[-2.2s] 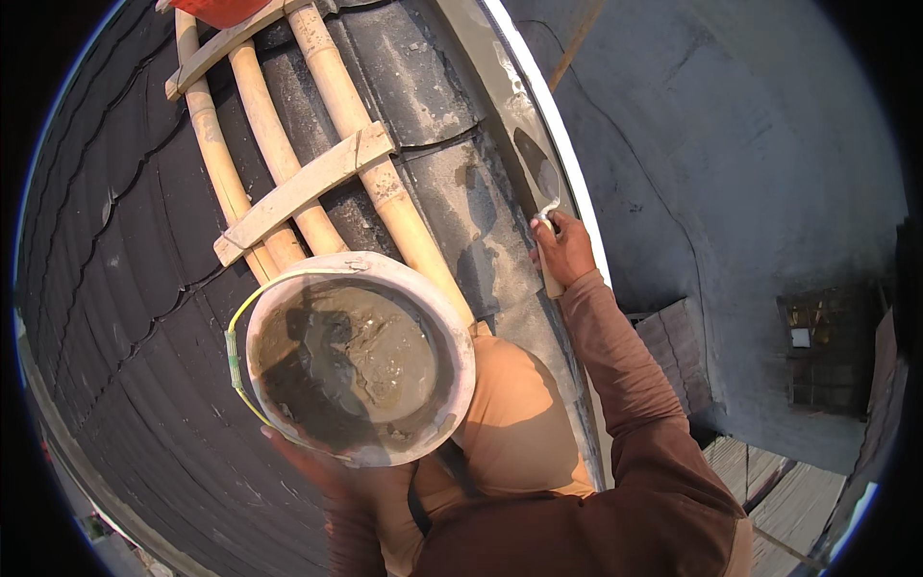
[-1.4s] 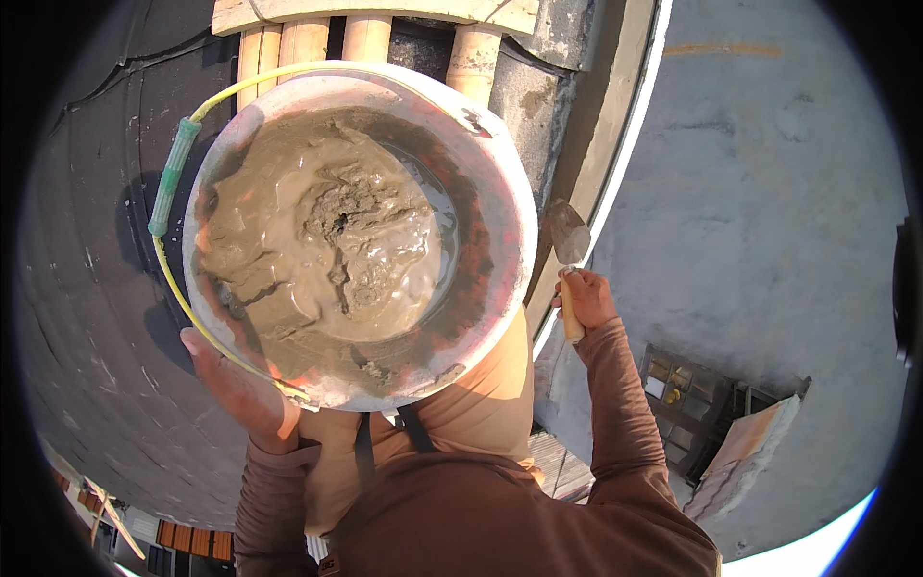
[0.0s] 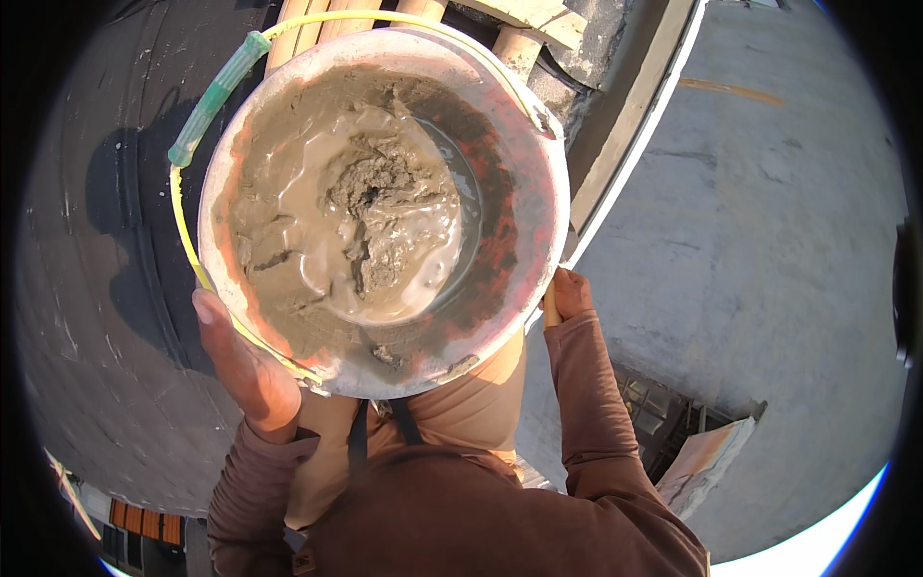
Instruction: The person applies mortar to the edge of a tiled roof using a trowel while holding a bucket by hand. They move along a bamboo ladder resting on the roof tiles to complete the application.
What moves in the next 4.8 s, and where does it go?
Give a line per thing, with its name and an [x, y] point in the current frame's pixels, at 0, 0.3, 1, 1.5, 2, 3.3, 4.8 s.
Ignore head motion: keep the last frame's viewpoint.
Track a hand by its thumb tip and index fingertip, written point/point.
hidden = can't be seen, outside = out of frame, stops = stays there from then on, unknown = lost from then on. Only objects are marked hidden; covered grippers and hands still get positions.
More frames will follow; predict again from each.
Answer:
metal trowel with wooden handle: [551, 296] [610, 158] [631, 253] [453, 199] [478, 196] [563, 263] [531, 294]
left hand: [214, 332]/[189, 284] [206, 308]/[202, 260] [245, 312]/[224, 250] [252, 304]/[232, 251] [260, 290]/[217, 239] [227, 315]/[186, 255] [195, 292]/[221, 222]
right hand: [557, 263]/[547, 269] [611, 173]/[598, 180] [604, 314]/[602, 296] [480, 275]/[488, 252] [499, 282]/[519, 250] [546, 274]/[532, 283] [524, 308]/[512, 314]

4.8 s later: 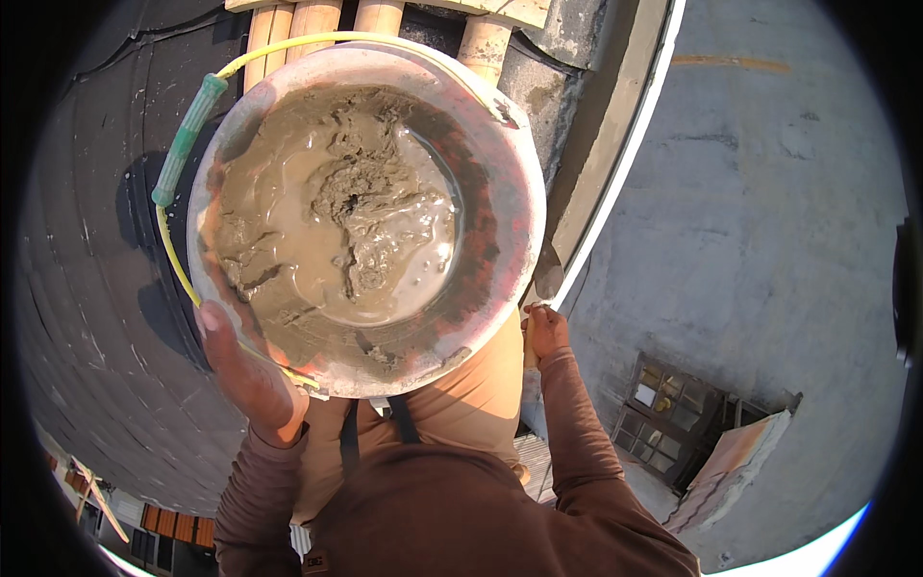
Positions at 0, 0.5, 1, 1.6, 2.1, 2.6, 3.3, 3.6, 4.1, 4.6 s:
pale mortar bucket with yellow handle: [366, 219] [365, 220] [371, 219] [364, 221] [368, 220] [362, 220] [307, 215] [319, 216] [347, 219] [285, 203]
metal trowel with wooden handle: [544, 286] [563, 251] [572, 239] [572, 226] [595, 183] [550, 280] [498, 292] [534, 235] [599, 274] [554, 268]
left hand: [197, 310]/[219, 244] [212, 322]/[225, 272] [236, 328]/[212, 287] [220, 333]/[208, 286] [204, 312]/[227, 256] [197, 315]/[217, 258] [172, 276]/[199, 231] [165, 278]/[196, 234] [180, 291]/[222, 227] [161, 272]/[199, 216]
right hand: [536, 300]/[526, 306] [557, 266]/[545, 275] [566, 255]/[562, 264] [564, 243]/[557, 249] [586, 200]/[575, 208] [540, 291]/[534, 297] [550, 330]/[511, 342] [582, 283]/[550, 299] [618, 327]/[607, 316] [536, 301]/[531, 298]

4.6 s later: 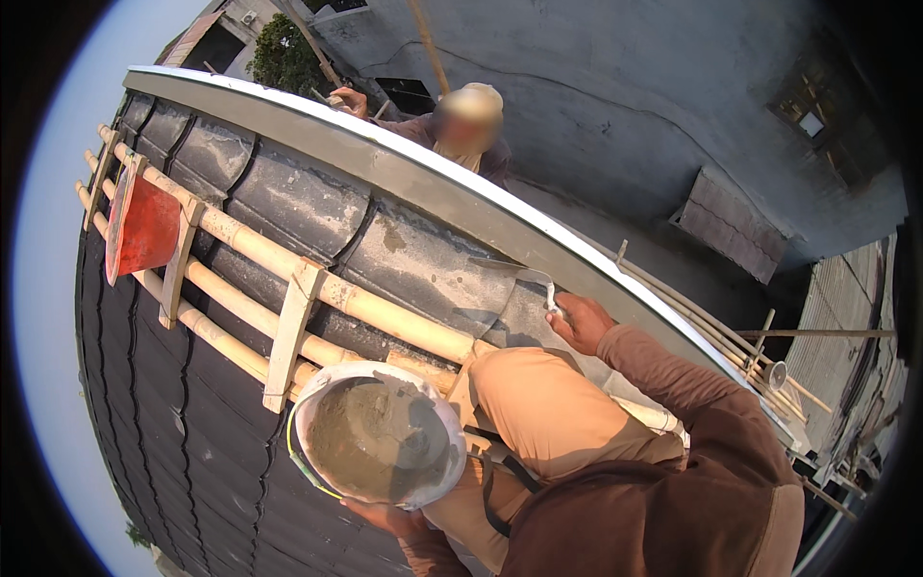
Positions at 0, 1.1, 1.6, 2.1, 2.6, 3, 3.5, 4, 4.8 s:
metal trowel with wooden handle: [534, 280] [553, 281] [493, 252] [466, 230] [447, 225] [564, 291] [563, 296] [418, 202] [467, 226]
right hand: [550, 314]/[553, 312] [555, 300]/[548, 317] [503, 271]/[501, 287] [476, 256]/[478, 267] [465, 252]/[468, 266] [566, 313]/[559, 328] [568, 316]/[562, 330] [429, 223]/[433, 238] [473, 244]/[473, 262]

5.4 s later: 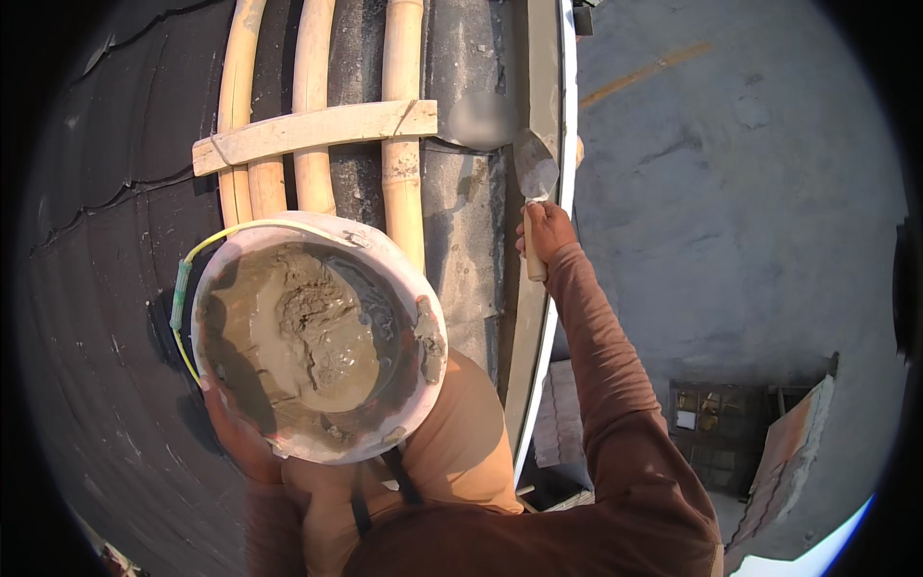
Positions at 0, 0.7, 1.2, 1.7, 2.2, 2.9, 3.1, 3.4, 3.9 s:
metal trowel with wooden handle: [537, 183] [540, 191] [536, 251] [538, 316] [541, 178] [535, 179] [543, 203] [530, 349] [514, 297]
left hand: [202, 386]/[216, 349] [219, 384]/[232, 360] [229, 395]/[238, 375] [248, 407]/[235, 384] [228, 394]/[239, 378] [222, 389]/[238, 375] [223, 391]/[235, 376] [221, 396]/[224, 371] [203, 374]/[222, 347]
right hand: [531, 207]/[522, 216] [542, 210]/[537, 223] [544, 270]/[540, 283] [547, 326]/[542, 341] [553, 189]/[553, 206] [544, 196]/[541, 212] [547, 221]/[543, 236] [539, 367]/[532, 378] [510, 326]/[495, 331]

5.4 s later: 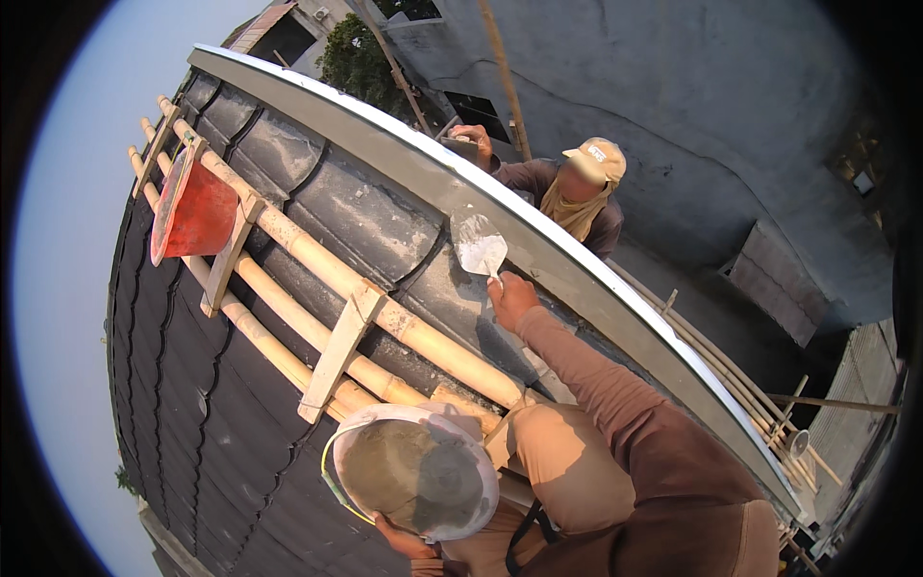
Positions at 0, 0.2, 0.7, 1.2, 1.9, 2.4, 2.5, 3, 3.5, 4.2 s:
pale mortar bucket with yellow handle: [415, 470] [416, 472] [421, 469] [420, 468] [434, 464] [434, 461] [431, 465] [426, 462] [418, 465] [436, 466]
metal trowel with wooden handle: [483, 255] [495, 257] [446, 219] [433, 220] [452, 234] [575, 307] [568, 316] [407, 463] [395, 430] [376, 454]
right hand: [491, 283]/[501, 290] [499, 279]/[508, 292] [450, 240]/[462, 250] [435, 240]/[449, 251] [455, 266]/[469, 255] [575, 338]/[585, 330] [575, 360]/[583, 353] [443, 458]/[427, 436] [424, 430]/[430, 419] [428, 468]/[419, 448]

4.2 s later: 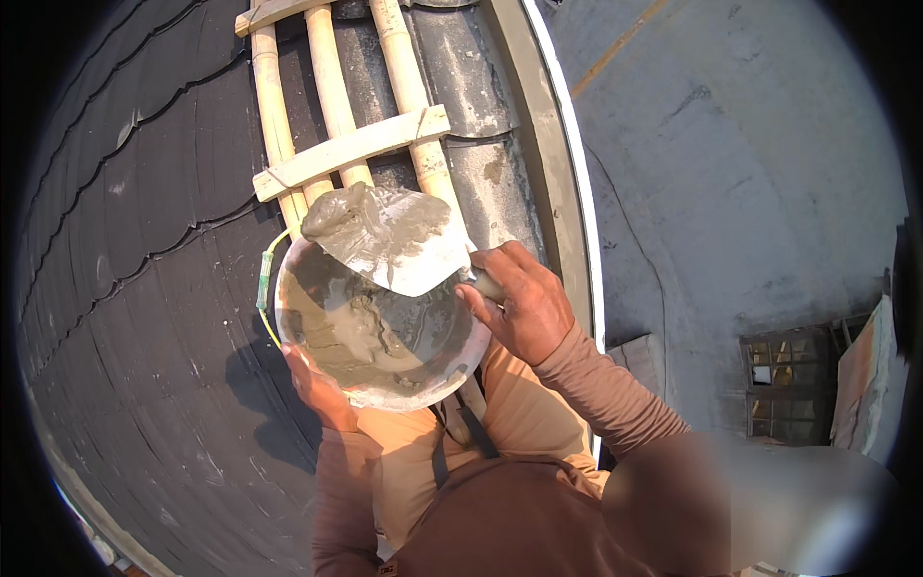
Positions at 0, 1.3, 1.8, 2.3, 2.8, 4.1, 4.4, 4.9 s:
pale mortar bucket with yellow handle: [381, 320] [375, 307] [391, 303] [392, 302] [393, 303] [346, 306] [338, 303] [332, 300]
metal trowel with wooden handle: [411, 248] [575, 299] [579, 297] [574, 290] [581, 323] [551, 264] [544, 290] [542, 303]
left hand: [293, 356]/[293, 341] [286, 354]/[285, 333] [288, 347]/[293, 326] [288, 347]/[294, 324] [291, 353]/[288, 331] [287, 346]/[285, 327] [280, 340]/[285, 322] [281, 335]/[285, 319]
right hand: [470, 293]/[481, 265] [568, 313]/[569, 323] [573, 313]/[568, 322] [568, 307]/[566, 317] [575, 336]/[577, 342] [546, 287]/[532, 295] [536, 309]/[524, 316] [529, 325]/[537, 325]

